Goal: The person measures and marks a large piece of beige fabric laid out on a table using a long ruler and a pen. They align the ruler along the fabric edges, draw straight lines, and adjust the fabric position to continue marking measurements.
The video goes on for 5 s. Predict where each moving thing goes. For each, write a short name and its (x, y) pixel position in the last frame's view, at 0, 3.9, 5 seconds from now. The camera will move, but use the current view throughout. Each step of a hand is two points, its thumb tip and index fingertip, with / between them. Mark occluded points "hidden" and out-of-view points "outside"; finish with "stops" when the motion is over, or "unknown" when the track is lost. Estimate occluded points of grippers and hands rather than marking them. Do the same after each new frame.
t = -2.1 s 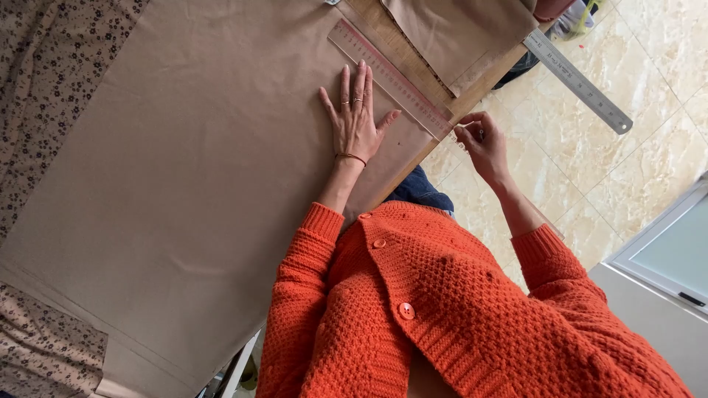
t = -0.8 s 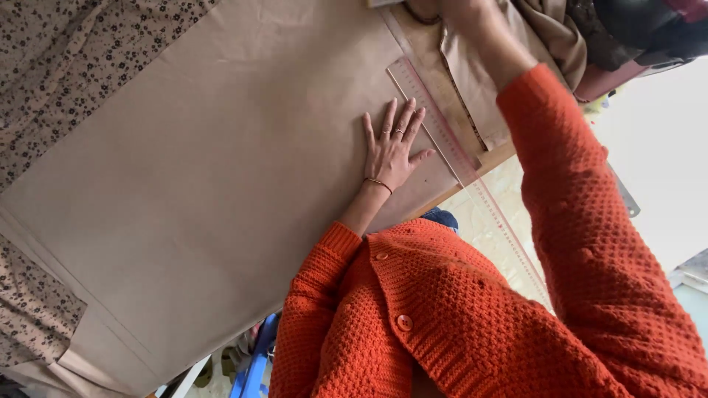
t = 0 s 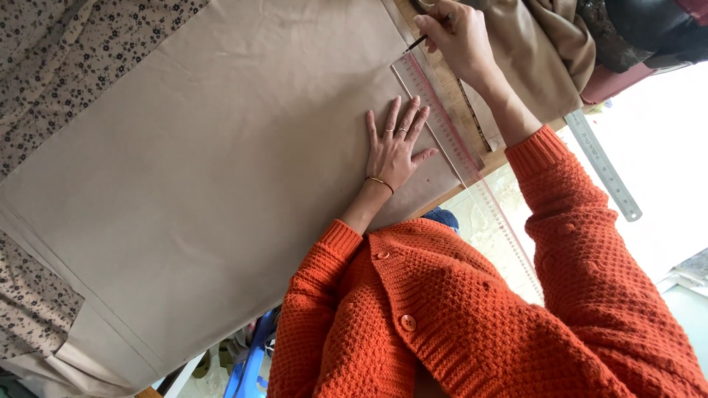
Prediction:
long clear ruler with pink edge: (476, 184) (418, 99) (417, 99)
left hand: (438, 151)/(428, 107) (391, 54)/(370, 20) (385, 56)/(370, 16)
right hand: (418, 15)/(428, 36) outside (454, 7)/outside

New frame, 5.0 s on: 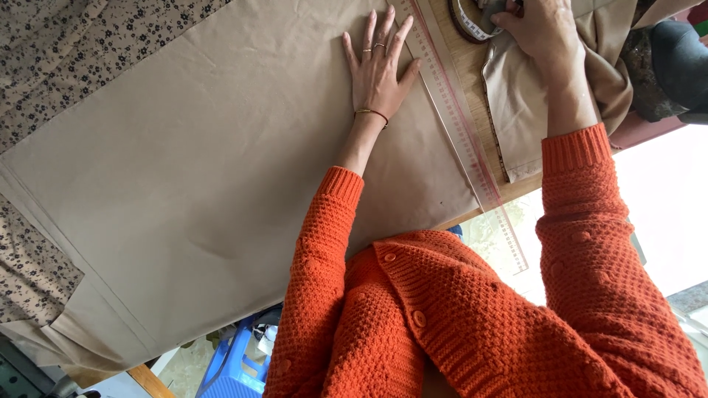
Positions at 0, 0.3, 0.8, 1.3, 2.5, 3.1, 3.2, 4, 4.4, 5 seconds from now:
long clear ruler with pink edge: (455, 122) (454, 121) (453, 121) (452, 119) (452, 119) (445, 115) (445, 115) (401, 88) (138, 240) (133, 298)
thin dark pen: hidden hidden hidden hidden hidden hidden hidden hidden (327, 272) (277, 282)
left hand: (418, 60)/(410, 17) (425, 61)/(410, 25) (427, 65)/(411, 25) (425, 63)/(409, 22) (426, 61)/(406, 18) (424, 64)/(403, 18) (423, 62)/(402, 16) (426, 179)/(403, 134) (190, 289)/(192, 274) (163, 355)/(174, 352)
right hand: (498, 17)/(515, 11) (498, 19)/(514, 12) (498, 19)/(515, 13) (497, 20)/(515, 14) (497, 21)/(513, 18) (496, 20)/(509, 11) (493, 33)/(507, 7) (449, 232)/(472, 207) (312, 272)/(299, 248) (276, 289)/(254, 277)

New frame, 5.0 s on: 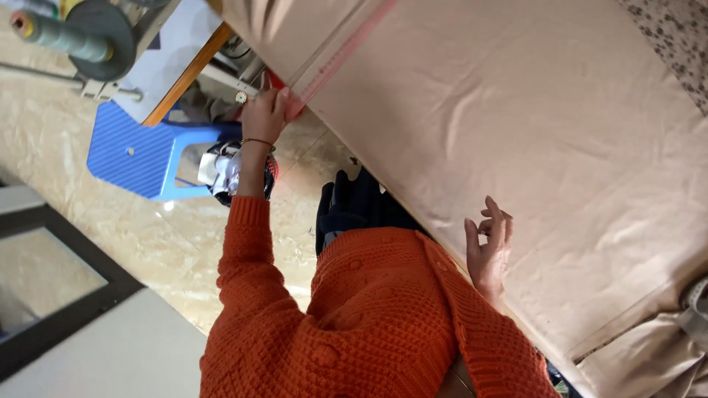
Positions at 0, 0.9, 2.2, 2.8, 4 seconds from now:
long clear ruler with pink edge: (354, 42) (368, 22) outside hidden hidden
thin dark pen: (493, 224) (480, 234) hidden hidden hidden
left hand: (288, 91)/(283, 99) (283, 87)/(279, 99) (428, 136)/(424, 99) (364, 67)/(345, 39) outside
right hand: (470, 220)/(489, 200) (458, 223)/(475, 202) outside outside (678, 67)/(693, 30)

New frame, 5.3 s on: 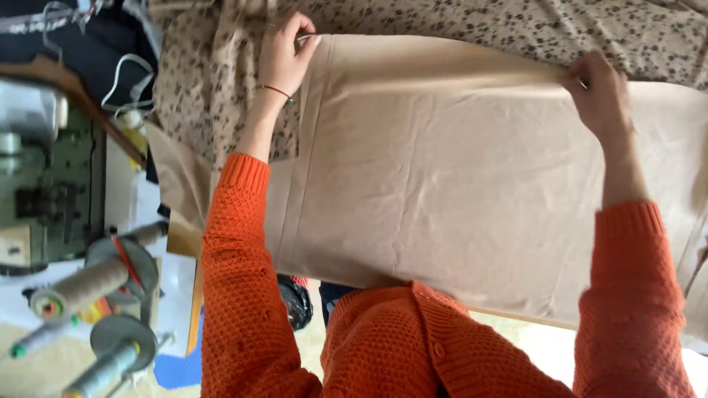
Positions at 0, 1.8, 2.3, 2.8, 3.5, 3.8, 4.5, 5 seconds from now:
thin dark pen: hidden hidden hidden hidden (607, 246) (576, 253) (490, 271) hidden
large beige fabric: (481, 177) (522, 151) (481, 163) (487, 163) (507, 154) (497, 160) (479, 161) (471, 164)
left hand: (314, 32)/(310, 35) outside outside outside (399, 210)/(377, 184) (346, 206)/(324, 185) (208, 155)/(193, 166) (380, 231)/(368, 208)

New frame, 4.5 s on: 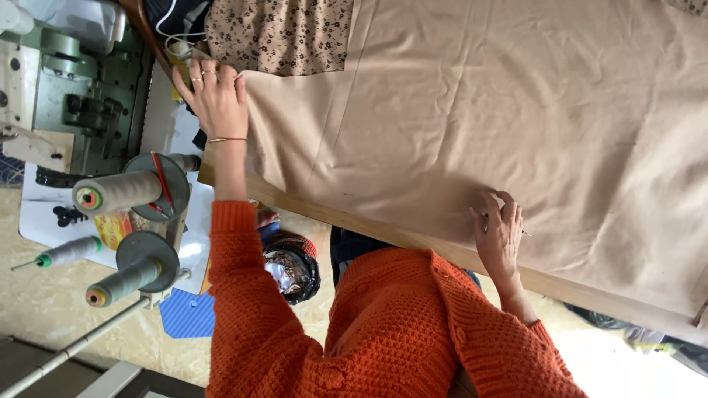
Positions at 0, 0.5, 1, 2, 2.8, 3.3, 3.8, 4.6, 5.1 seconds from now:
thin dark pen: (509, 224) hidden hidden hidden hidden hidden (660, 159) outside outside
large beige fabric: (509, 122) (529, 134) (557, 150) (525, 178) (513, 154) (523, 124) (545, 140) (568, 132) (572, 127)
left hand: (245, 76)/(230, 81) (402, 173)/(395, 144) (366, 176)/(338, 152) (275, 180)/(273, 197) (494, 203)/(487, 169) (344, 101)/(318, 77) (554, 121)/(573, 78) outside outside
right hand: (471, 208)/(483, 193) (517, 207)/(546, 193) (691, 293)/outside (695, 314)/outside (683, 266)/(684, 254) (677, 263)/(686, 251) (606, 139)/(632, 120) (688, 5)/outside outside

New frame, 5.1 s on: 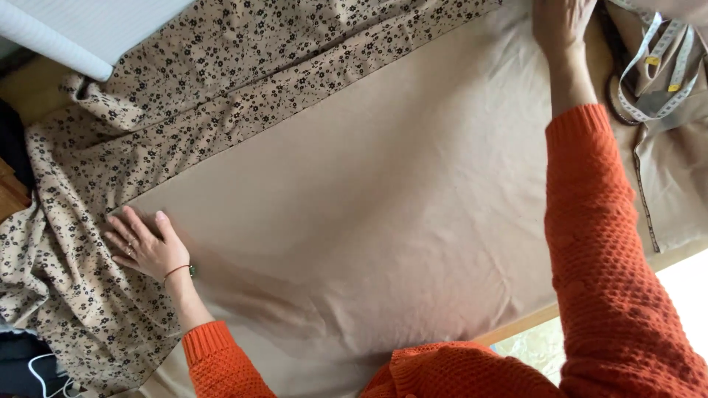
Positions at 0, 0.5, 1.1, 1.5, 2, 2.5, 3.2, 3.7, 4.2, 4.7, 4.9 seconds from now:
long clear ruler with pink edge: hidden hidden outside outside hidden hidden outside outside (559, 333) outside outside
thin dark pen: (491, 60) (547, 61) (647, 245) hidden hidden hidden hidden hidden (648, 341) (679, 324) hidden
large beige fabric: (387, 210) (383, 212) (384, 248) (377, 228) (399, 239) stops
left hand: (158, 213)/(120, 207) (191, 223)/(167, 207) (224, 336)/(192, 327) (300, 353)/(268, 347) (445, 309)/(431, 301) (296, 335)/(264, 338) (322, 337)/(301, 333) (529, 322)/(528, 292) (460, 304)/(468, 272) (512, 336)/(507, 316) (495, 336)/(490, 316)
right hand: (501, 2)/outside (488, 42)/(504, 28) (593, 207)/(616, 187) (648, 183)/(687, 168) unknown

